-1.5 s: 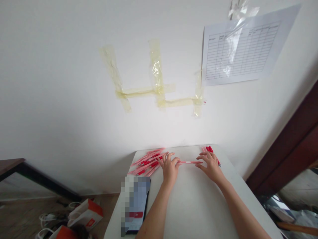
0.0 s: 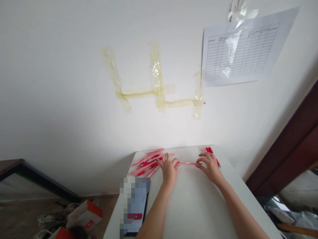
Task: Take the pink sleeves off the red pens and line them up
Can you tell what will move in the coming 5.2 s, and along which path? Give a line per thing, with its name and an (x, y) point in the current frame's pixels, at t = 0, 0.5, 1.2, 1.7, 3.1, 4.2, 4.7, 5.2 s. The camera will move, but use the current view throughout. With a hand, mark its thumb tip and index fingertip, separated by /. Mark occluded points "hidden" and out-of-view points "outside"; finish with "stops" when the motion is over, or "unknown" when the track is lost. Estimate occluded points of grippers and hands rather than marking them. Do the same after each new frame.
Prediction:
pink pen sleeve: (183, 163) (183, 163) (183, 163) (183, 163) (184, 164) (183, 164) (183, 164) (190, 154)
red pen: (196, 163) (196, 163) (196, 163) (197, 164) (197, 164) (196, 163) (196, 165) (202, 160)
right hand: (196, 164)/(197, 163) (196, 165)/(197, 163) (196, 164)/(196, 163) (197, 163)/(198, 166) (197, 162)/(198, 166) (197, 163)/(197, 164) (196, 166)/(195, 166) (202, 160)/(202, 160)

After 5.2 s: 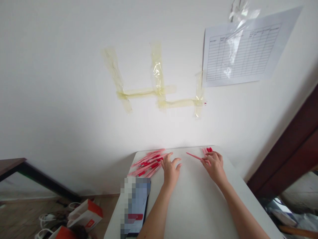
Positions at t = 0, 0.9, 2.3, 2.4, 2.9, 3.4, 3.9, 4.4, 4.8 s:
pink pen sleeve: (191, 155) (195, 155) (205, 153) stops
red pen: (202, 160) (203, 165) (211, 162) (211, 161) (212, 160) stops
left hand: (179, 165)/(181, 160) (179, 163)/(181, 162) (180, 164)/(182, 164) (180, 164)/(182, 163) (180, 165)/(182, 164) (180, 165)/(181, 164) (180, 165)/(182, 164) (176, 164)/(177, 161) (161, 162)/(160, 160)
right hand: (202, 160)/(203, 160) (204, 164)/(205, 166) (212, 161)/(215, 159) (211, 161)/(216, 158) (213, 161)/(216, 158) (215, 159)/(219, 158) (214, 159)/(219, 156) (213, 157)/(219, 155) (203, 159)/(205, 155)

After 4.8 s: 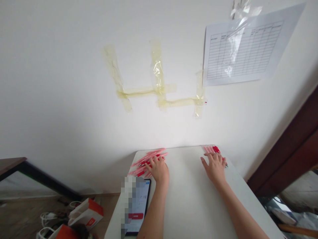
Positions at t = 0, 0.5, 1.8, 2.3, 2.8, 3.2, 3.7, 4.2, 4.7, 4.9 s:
red pen: (143, 171) (144, 172) (178, 168) (180, 165) (186, 168) (189, 166) stops
pink pen sleeve: hidden hidden (166, 167) (174, 166) (177, 169) (178, 166) (178, 165) stops
left hand: (161, 162)/(161, 159) (155, 162)/(156, 160) (185, 171)/(186, 165) (174, 168)/(177, 167) (183, 171)/(184, 166) (181, 169)/(182, 166) (177, 165)/(182, 165) (177, 165)/(181, 166) (180, 165)/(181, 162) (182, 166)/(181, 164)
right hand: (203, 158)/(205, 155) (206, 158)/(208, 155) (207, 158)/(208, 156) (204, 158)/(204, 157) (195, 167)/(193, 167) (198, 165)/(196, 164) stops

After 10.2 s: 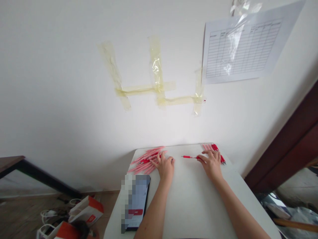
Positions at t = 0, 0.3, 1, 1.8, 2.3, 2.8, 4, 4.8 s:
pink pen sleeve: (168, 158) (164, 157) (164, 157) (164, 157) (164, 157) (165, 156) (169, 156) (177, 161)
left hand: (173, 160)/(173, 160) (167, 159)/(168, 159) (167, 159)/(167, 158) (168, 160)/(166, 157) (168, 160)/(168, 159) (168, 159)/(168, 158) (170, 161)/(174, 158) (181, 164)/(182, 160)

